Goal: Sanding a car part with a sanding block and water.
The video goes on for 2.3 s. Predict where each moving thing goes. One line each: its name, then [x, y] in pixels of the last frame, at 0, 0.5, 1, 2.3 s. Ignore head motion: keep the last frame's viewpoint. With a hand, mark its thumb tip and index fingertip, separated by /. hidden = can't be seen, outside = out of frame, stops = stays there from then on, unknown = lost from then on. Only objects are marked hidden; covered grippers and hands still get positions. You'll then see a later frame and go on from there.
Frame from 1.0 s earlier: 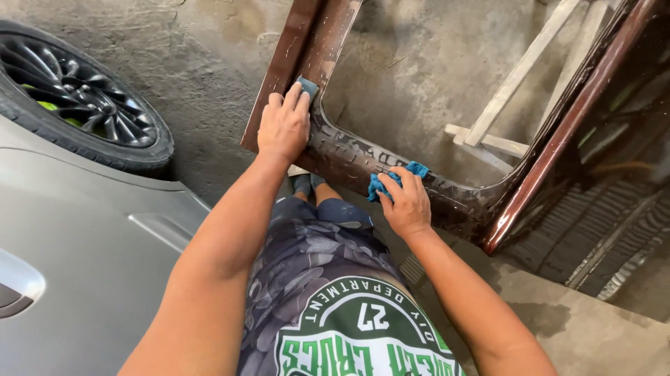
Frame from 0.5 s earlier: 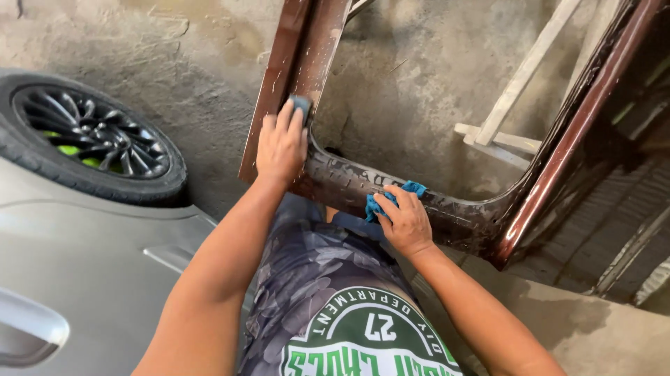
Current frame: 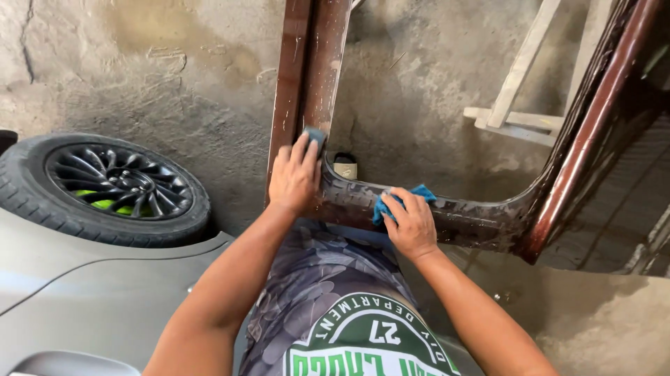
gray-blue sanding block: [314, 139] [313, 133] [321, 87] [320, 107]
blue cloth: [401, 202] [333, 173] [333, 174] [351, 192]
left hand: [317, 166]/[312, 142] [313, 161]/[312, 137] [318, 117]/[318, 89] [325, 135]/[317, 112]
right hand: [385, 216]/[384, 198] [326, 199]/[313, 183] [334, 206]/[314, 188] [353, 226]/[334, 212]

